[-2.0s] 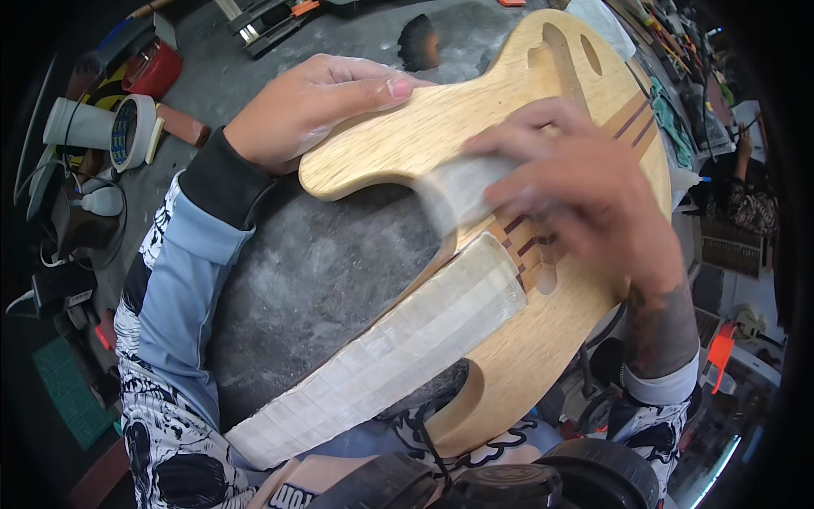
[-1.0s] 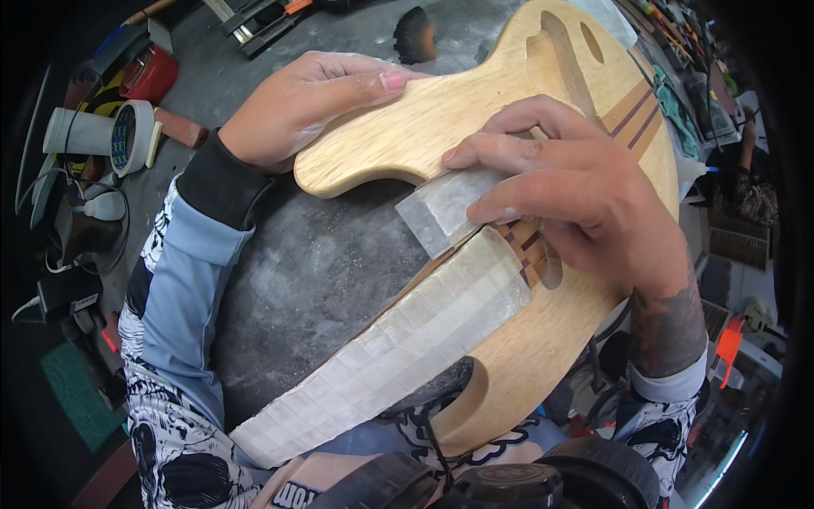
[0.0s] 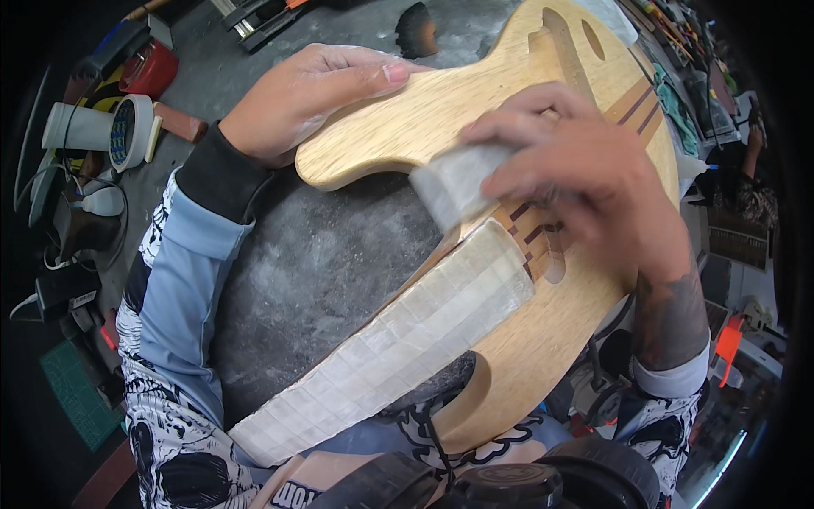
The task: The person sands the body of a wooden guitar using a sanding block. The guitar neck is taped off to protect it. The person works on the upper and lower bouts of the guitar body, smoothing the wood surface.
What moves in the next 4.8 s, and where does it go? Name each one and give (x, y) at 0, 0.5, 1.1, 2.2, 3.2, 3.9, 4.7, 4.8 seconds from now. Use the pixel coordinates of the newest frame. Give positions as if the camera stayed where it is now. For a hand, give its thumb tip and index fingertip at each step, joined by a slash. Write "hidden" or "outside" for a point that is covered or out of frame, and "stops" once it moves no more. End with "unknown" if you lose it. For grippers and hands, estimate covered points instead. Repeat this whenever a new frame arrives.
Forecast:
grey sanding block: (468, 178) (507, 129) (492, 179) (477, 194) (471, 160) (463, 161) (452, 170) (505, 124)
right hand: (538, 187)/(499, 182) (542, 161)/(529, 144) (551, 192)/(511, 192) (541, 210)/(499, 209) (527, 178)/(494, 176) (506, 181)/(485, 156) (502, 185)/(483, 167) (526, 156)/(509, 134)

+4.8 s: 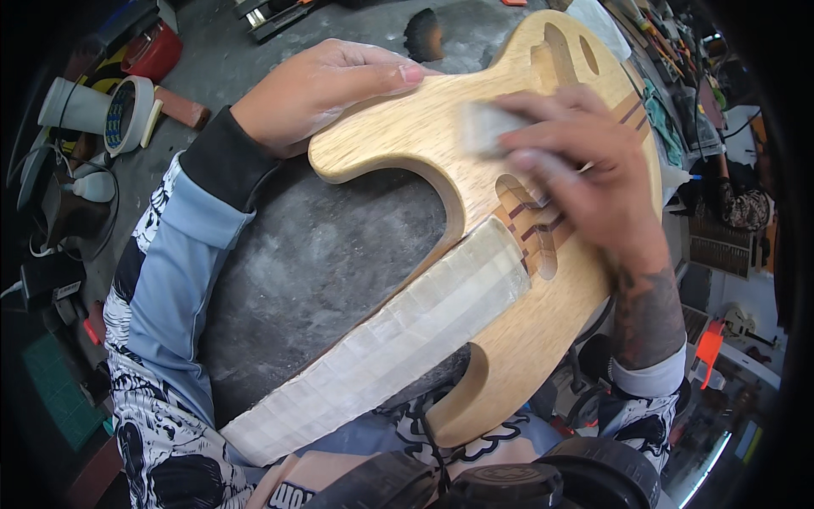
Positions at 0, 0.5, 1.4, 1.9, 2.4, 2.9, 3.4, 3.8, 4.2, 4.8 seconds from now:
grey sanding block: (504, 130) (441, 170) (443, 168) (529, 137) (499, 139) (454, 173) (535, 134) (494, 153) (428, 202) (440, 183)
right hand: (521, 160)/(507, 139) (489, 191)/(472, 174) (471, 202)/(456, 183) (532, 175)/(526, 151) (513, 176)/(504, 154) (499, 199)/(476, 185) (554, 165)/(535, 145) (522, 184)/(503, 166) (479, 220)/(454, 202) (477, 212)/(461, 196)

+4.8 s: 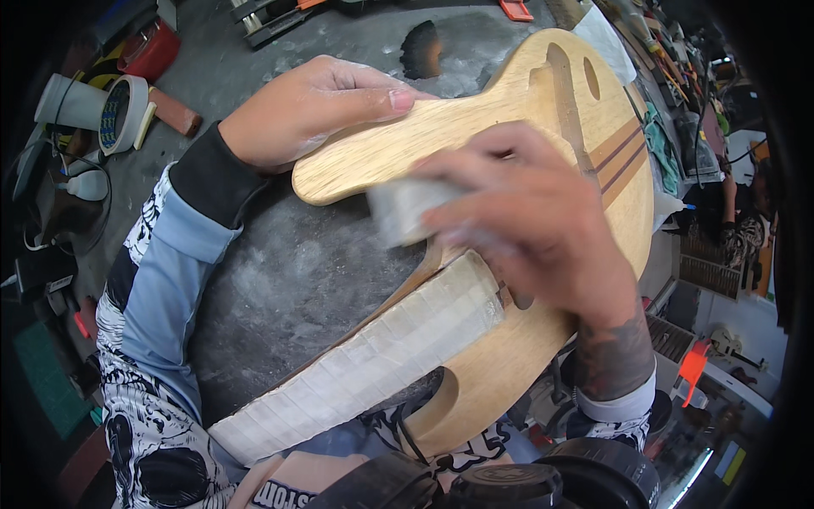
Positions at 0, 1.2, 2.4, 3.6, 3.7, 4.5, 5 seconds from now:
grey sanding block: (422, 207) (460, 189) (468, 182) (485, 163) (407, 207) (479, 181) (526, 159)
right hand: (458, 237)/(441, 223) (503, 211)/(476, 198) (502, 209)/(478, 196) (505, 196)/(494, 173) (445, 236)/(425, 225) (501, 212)/(487, 199) (520, 202)/(512, 192)

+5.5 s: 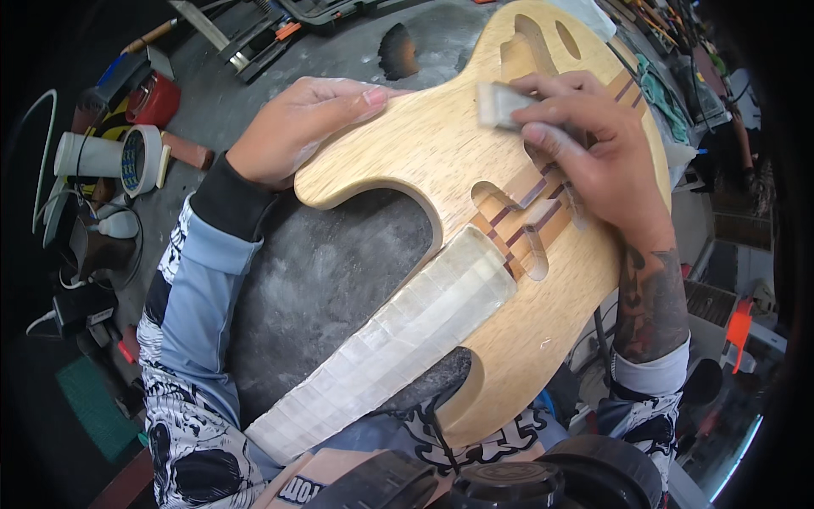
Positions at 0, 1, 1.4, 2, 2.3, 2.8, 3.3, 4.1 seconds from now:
wooden guitar with taped neck: (497, 252) (501, 252) (499, 249) (492, 256) (494, 256) (517, 245) (511, 244) (505, 244)
grey sanding block: (515, 108) (460, 69) (403, 124) (320, 188) (324, 181) (484, 94) (501, 99) (423, 150)
left hand: (382, 94)/(414, 104) (377, 75)/(416, 86) (315, 34)/(393, 63) (297, 24)/(397, 69) (299, 26)/(397, 70) (332, 26)/(423, 80) (346, 24)/(449, 105) (331, 32)/(443, 110)
right hand: (515, 152)/(501, 136) (476, 96)/(476, 81) (430, 138)/(425, 112) (365, 196)/(348, 178) (361, 209)/(335, 193) (495, 118)/(489, 99) (505, 123)/(500, 99) (463, 164)/(452, 138)

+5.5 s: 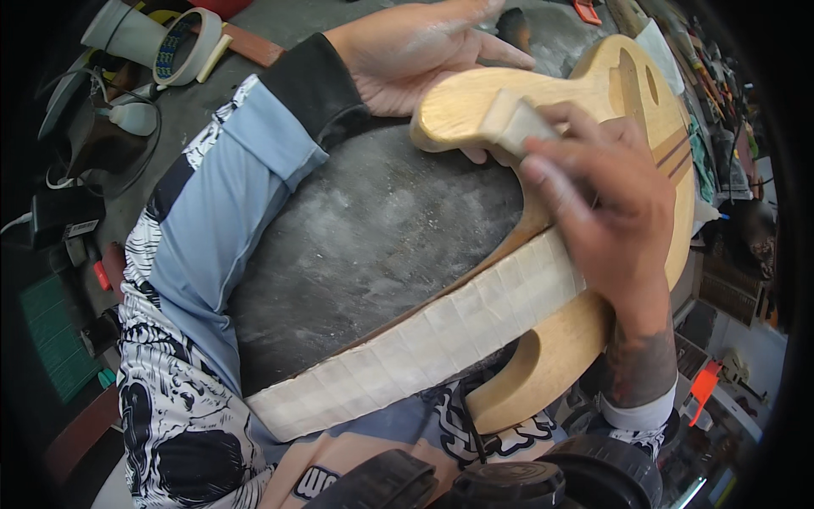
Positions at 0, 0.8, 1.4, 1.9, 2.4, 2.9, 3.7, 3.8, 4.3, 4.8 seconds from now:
wooden guitar with taped neck: (575, 248) (601, 246) (592, 249) (572, 241) (558, 245) (558, 242) (560, 238) (550, 227) (527, 161) (494, 90)
grey sanding block: (524, 130) (627, 115) (624, 110) (522, 109) (546, 108) (631, 108) (555, 127) (622, 109) (659, 155) (675, 181)
left hand: outside/(563, 95) (528, 7)/(552, 90) outside/(546, 88) outside/(533, 91) outside/(538, 95) outside/(542, 95) outside/(534, 88) outside/(526, 83) (451, 11)/(465, 34) (269, 159)/(276, 48)
right hand: (545, 167)/(540, 142) (626, 145)/(627, 123) (624, 138)/(625, 117) (541, 149)/(537, 130) (548, 147)/(548, 136) (632, 130)/(629, 123) (572, 162)/(567, 141) (623, 134)/(616, 116) (679, 228)/(684, 215) (673, 191)/(679, 176)

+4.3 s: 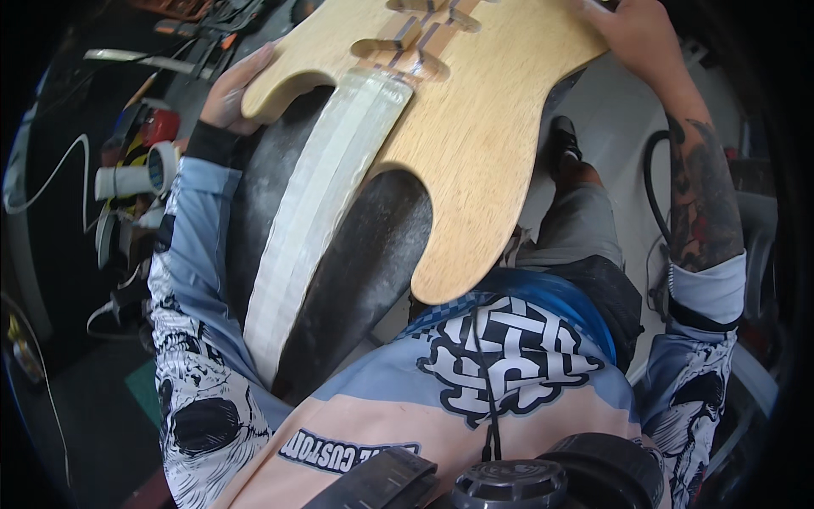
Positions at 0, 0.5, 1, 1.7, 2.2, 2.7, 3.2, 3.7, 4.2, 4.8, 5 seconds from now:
wooden guitar with taped neck: (383, 76) (370, 51) (307, 110) (311, 97) (311, 102) (314, 102) (319, 97) (319, 99) (318, 100) stops
grey sanding block: outside outside outside (667, 148) (653, 87) (503, 45) (490, 54) (445, 100) (474, 45) (461, 53) (488, 22)
left hand: (259, 47)/(296, 43) (176, 194)/(168, 152) (423, 309)/(389, 250) (409, 310)/(402, 250) (400, 325)/(355, 283) (406, 315)/(357, 283) (417, 336)/(364, 286) (420, 346)/(365, 289) (417, 351)/(362, 290) stops
right hand: outside outside outside (674, 146)/(668, 142) (659, 85)/(653, 78) (514, 66)/(505, 39) (507, 83)/(496, 57) (469, 122)/(458, 93) (485, 71)/(483, 50) (473, 81)/(461, 58) (495, 60)/(487, 41)

